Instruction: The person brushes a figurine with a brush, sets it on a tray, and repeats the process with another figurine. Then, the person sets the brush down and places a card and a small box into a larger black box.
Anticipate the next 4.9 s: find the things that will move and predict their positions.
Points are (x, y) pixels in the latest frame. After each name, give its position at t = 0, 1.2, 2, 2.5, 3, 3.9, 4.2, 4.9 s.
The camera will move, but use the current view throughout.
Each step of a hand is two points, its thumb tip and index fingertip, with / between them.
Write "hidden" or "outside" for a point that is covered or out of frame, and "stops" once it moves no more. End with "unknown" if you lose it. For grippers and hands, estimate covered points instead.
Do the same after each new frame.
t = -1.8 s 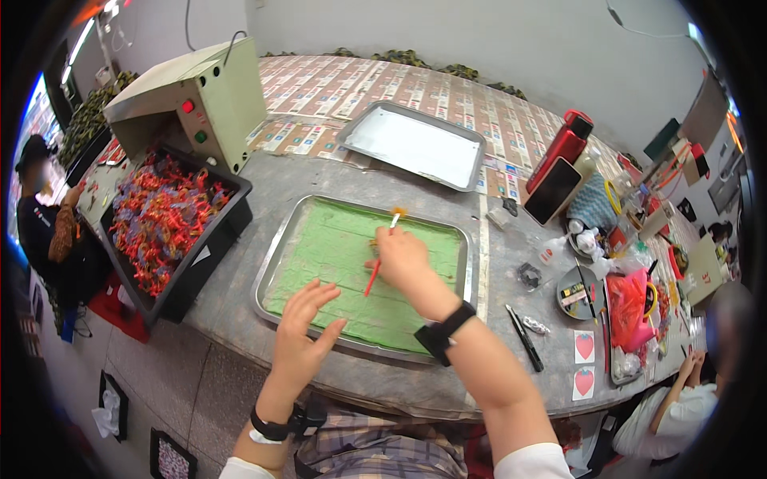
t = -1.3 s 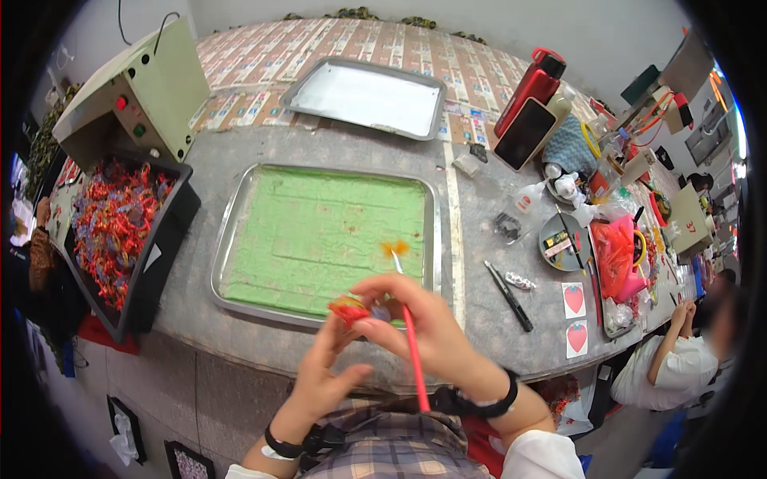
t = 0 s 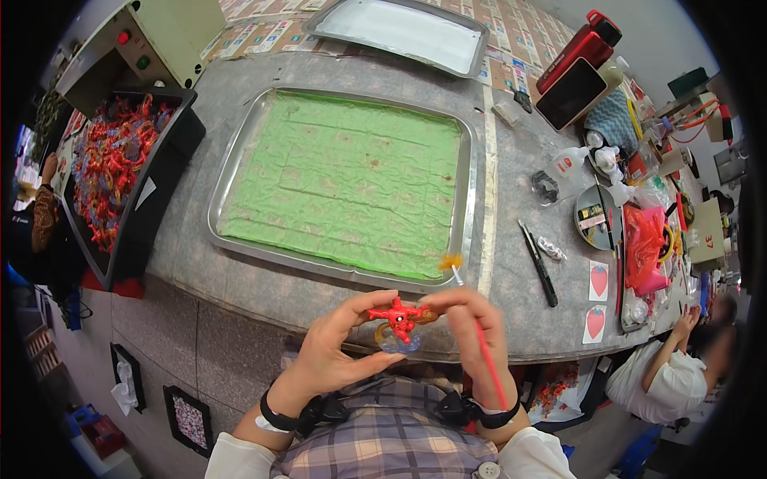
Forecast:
red and orange plastic figurine: (399, 323) (380, 325) (377, 322) (390, 323) (384, 322) (393, 328) (392, 327) (385, 327)
red-handled brush: (479, 333) (437, 355) (467, 357) (467, 362) (491, 349) (488, 302) (516, 325) (504, 350)
right hand: (445, 310)/(427, 298) (396, 342)/(407, 326) (392, 333)/(408, 331) (409, 342)/(414, 342) (417, 325)/(425, 325) (433, 295)/(432, 318) (465, 302)/(458, 318) (444, 325)/(445, 334)

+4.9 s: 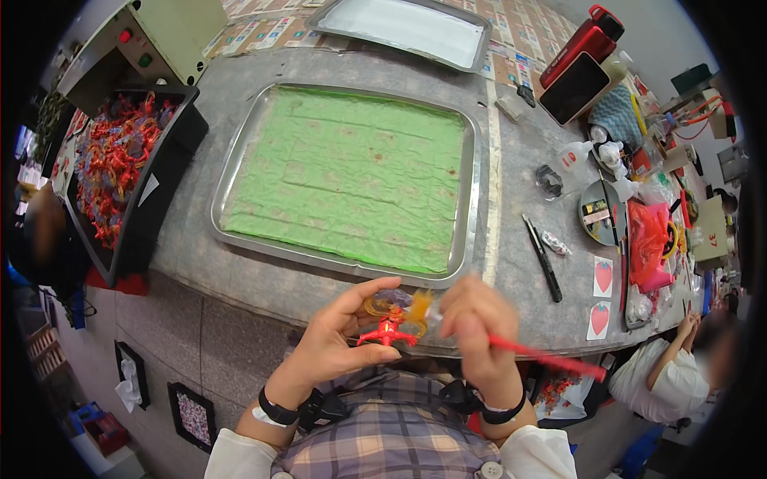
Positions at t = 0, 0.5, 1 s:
red-handled brush: (508, 345) (488, 335) (485, 319)
left hand: (400, 357)/(393, 278) (407, 339)/(388, 275) (409, 334)/(387, 276)
right hand: (448, 319)/(448, 328) (422, 306)/(426, 314) (406, 309)/(413, 313)

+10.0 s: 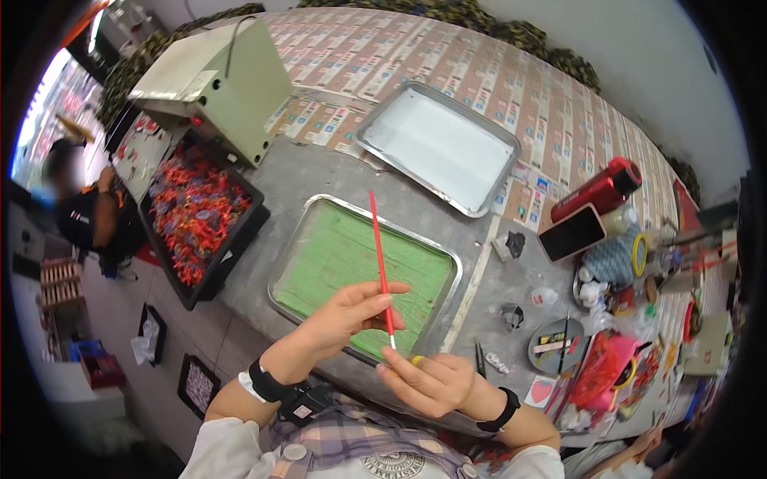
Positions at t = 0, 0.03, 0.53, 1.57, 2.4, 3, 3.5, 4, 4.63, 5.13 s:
red-handled brush: (382, 273) (380, 273) (353, 352) (378, 394) (379, 395) (378, 396) (384, 392) stops
black utility knife: (481, 359) (481, 359) (480, 368) (401, 418) (403, 418) (399, 414) (397, 414) (402, 422) (399, 413) (399, 413)
left hand: (389, 296)/(406, 292) (386, 298)/(403, 294) (325, 380)/(337, 374) (366, 403)/(374, 401) (373, 400)/(373, 402) (371, 391)/(372, 400) (379, 397)/(380, 400) stops
right hand: (401, 370)/(388, 362) (394, 371)/(381, 364) (483, 380)/(491, 372) (409, 417)/(413, 413) (409, 418)/(414, 415) (405, 416)/(412, 416) (403, 416)/(411, 416) (408, 422)/(414, 424) (404, 416)/(410, 415) (405, 416)/(410, 415)

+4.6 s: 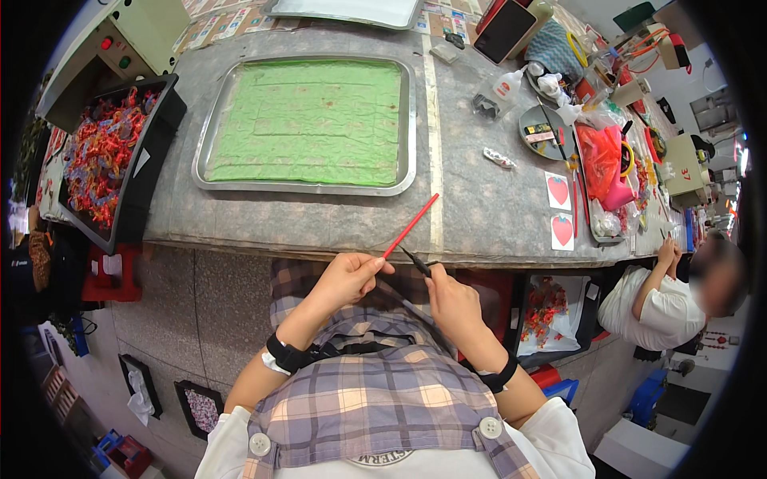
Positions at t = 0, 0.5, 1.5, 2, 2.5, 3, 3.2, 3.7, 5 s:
red-handled brush: (385, 256) (384, 255) (381, 253) (375, 252) (375, 258) (373, 254) (370, 258) (306, 270) (308, 257)
black utility knife: (423, 268) (423, 268) (416, 260) (412, 257) (411, 260) (442, 255) (484, 181) (481, 167) (481, 167)
right hand: (429, 282)/(434, 277) (430, 282)/(434, 277) (423, 277)/(432, 273) (418, 272)/(428, 271) (419, 274)/(427, 271) (443, 265)/(449, 262) (481, 197)/(489, 190) (285, 188)/(294, 189) (259, 175)/(270, 146)

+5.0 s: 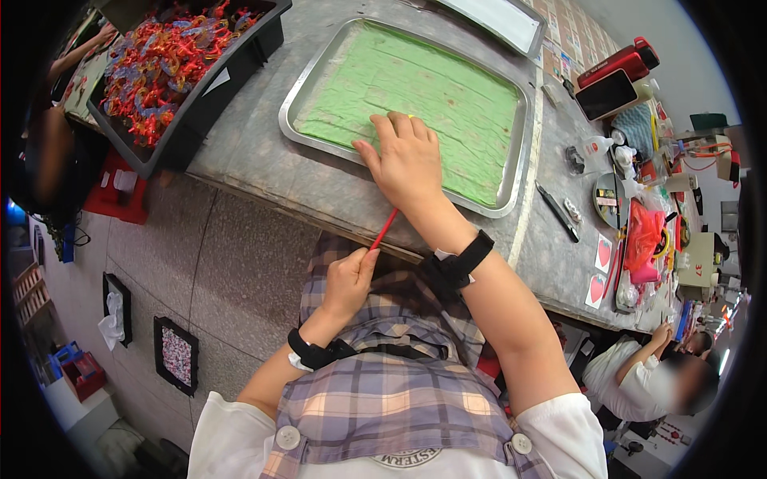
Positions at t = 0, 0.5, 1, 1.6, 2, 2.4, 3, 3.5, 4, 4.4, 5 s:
red-handled brush: (375, 245) (375, 244) (377, 244) (367, 243) (370, 239) (369, 240) (369, 243) (391, 254) (443, 254) (491, 252) (524, 245)
left hand: (375, 251)/(365, 267) (376, 251)/(366, 266) (377, 249)/(367, 267) (372, 244)/(357, 259) (369, 242)/(370, 257) (368, 244)/(365, 258) (368, 248)/(363, 258) (391, 260)/(371, 262) (437, 255)/(411, 251) (487, 252)/(463, 246) (528, 250)/(500, 258)
right hand: (357, 146)/(377, 119) (355, 146)/(377, 116) (353, 146)/(377, 113) (362, 172)/(381, 168) (361, 160)/(375, 149) (365, 147)/(370, 125) (364, 158)/(371, 135) (418, 257)/(426, 249) (468, 266)/(471, 261) (511, 271)/(513, 265) (566, 273)/(564, 268)

